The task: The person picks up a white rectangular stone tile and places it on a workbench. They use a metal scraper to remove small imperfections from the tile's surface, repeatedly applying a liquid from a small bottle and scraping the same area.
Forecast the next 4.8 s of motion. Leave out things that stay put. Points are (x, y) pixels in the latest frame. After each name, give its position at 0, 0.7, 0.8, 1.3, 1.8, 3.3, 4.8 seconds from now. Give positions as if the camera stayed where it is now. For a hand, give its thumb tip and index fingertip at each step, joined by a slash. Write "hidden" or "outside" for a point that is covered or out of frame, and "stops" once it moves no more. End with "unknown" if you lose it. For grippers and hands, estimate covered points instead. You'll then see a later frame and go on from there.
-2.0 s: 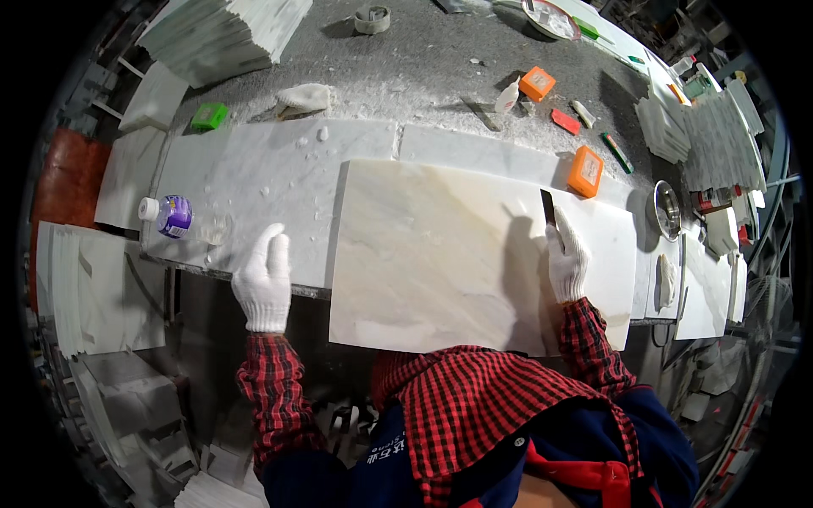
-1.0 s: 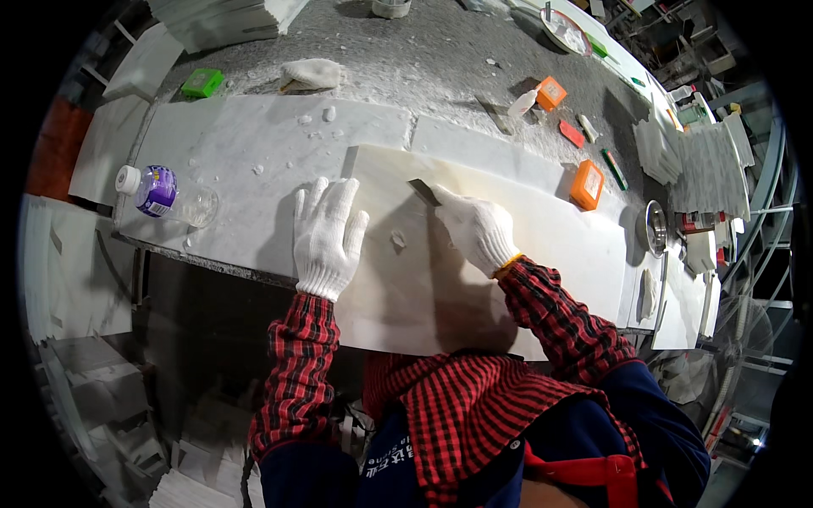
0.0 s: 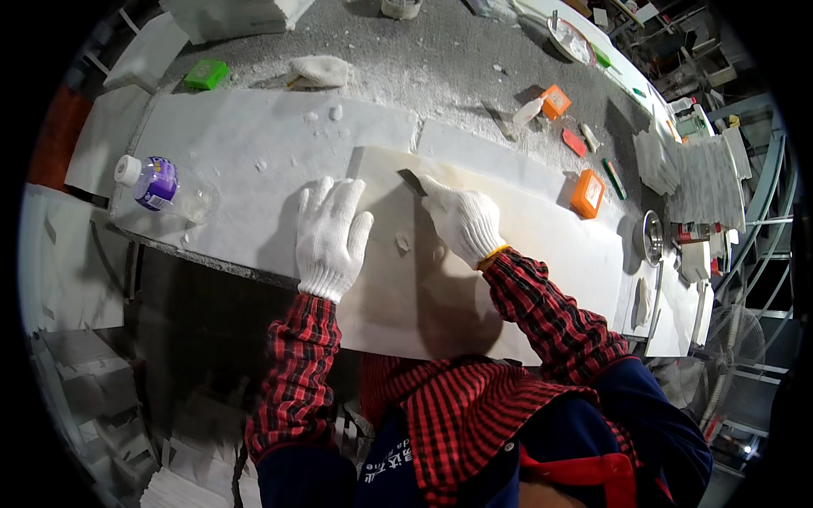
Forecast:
flat metal scraper blade: (412, 182) (427, 179) (445, 192) (405, 194) (502, 206) (516, 261) (523, 301)
small white stone chip: (438, 254) (438, 254) (438, 254) (438, 254) (417, 245) hidden hidden
left hand: (365, 214)/(358, 181) (364, 213)/(357, 182) (366, 211)/(357, 179) (363, 215)/(354, 182) (410, 241)/(411, 207) (252, 380)/(250, 367) (347, 248)/(348, 254)
right hand: (431, 201)/(424, 184) (447, 195)/(436, 178) (459, 212)/(453, 196) (426, 209)/(419, 194) (508, 232)/(507, 210) (521, 282)/(517, 262) (530, 320)/(531, 299)

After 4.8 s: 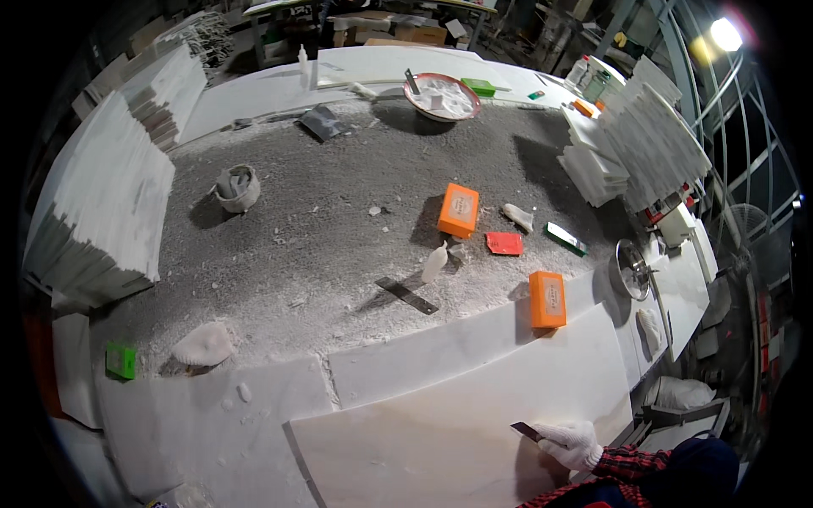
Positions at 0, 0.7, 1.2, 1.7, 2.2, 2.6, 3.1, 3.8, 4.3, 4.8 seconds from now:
flat metal scraper blade: (526, 432) (509, 439) (513, 424) outside outside outside outside (589, 385) stops
left hand: (342, 439)/(346, 439) (358, 464)/(361, 465) outside outside outside outside outside (398, 500)/(366, 476) (418, 461)/(401, 421) outside/(314, 474)
right hand: (542, 444)/(534, 427) (528, 448)/(523, 436) (530, 432)/(525, 423) outside outside outside outside (588, 408)/(590, 391) stops

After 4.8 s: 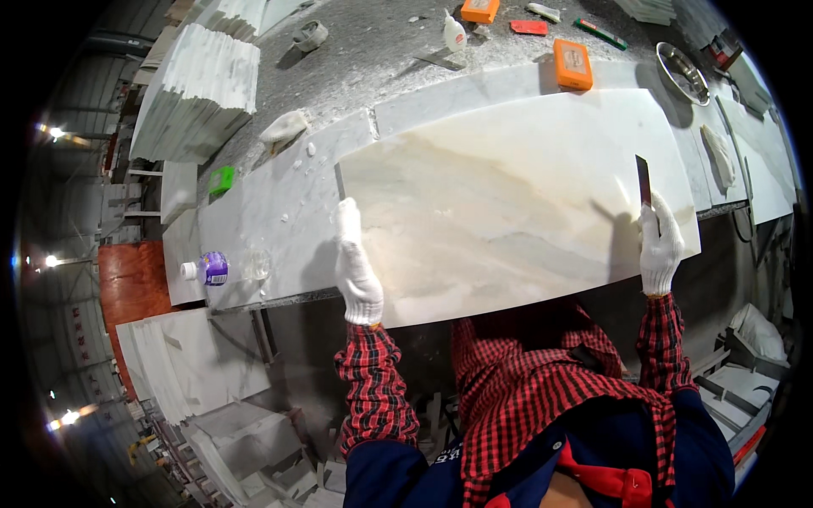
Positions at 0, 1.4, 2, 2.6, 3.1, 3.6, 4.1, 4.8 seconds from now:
flat metal scraper blade: (643, 182) (652, 181) (647, 175) (631, 181) (626, 178) (632, 174) (619, 162) (389, 173)
left hand: (341, 242)/(347, 205) (317, 205)/(330, 180) (305, 229)/(315, 199) (457, 246)/(426, 204) (459, 245)/(421, 202) (474, 232)/(434, 186) (399, 238)/(380, 203) (343, 233)/(325, 213)
right hand: (647, 212)/(651, 196) (655, 212)/(658, 197) (651, 207)/(654, 192) (644, 206)/(651, 187) (635, 203)/(638, 187) (638, 201)/(644, 187) (613, 194)/(606, 186) (415, 190)/(416, 180)

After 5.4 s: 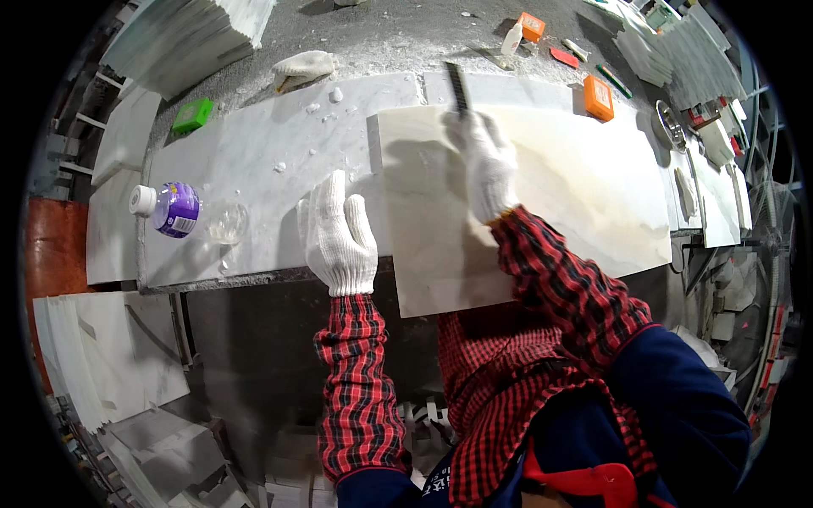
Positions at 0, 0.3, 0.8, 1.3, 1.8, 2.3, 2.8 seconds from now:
flat metal scraper blade: (457, 89) (453, 95) (383, 91) (433, 111) (434, 80) (410, 87) (445, 204)
right hand: (473, 114)/(460, 111) (464, 119)/(455, 117) (413, 106)/(398, 109) (446, 143)/(444, 133) (442, 104)/(429, 103) (434, 111)/(418, 113) (479, 211)/(461, 190)

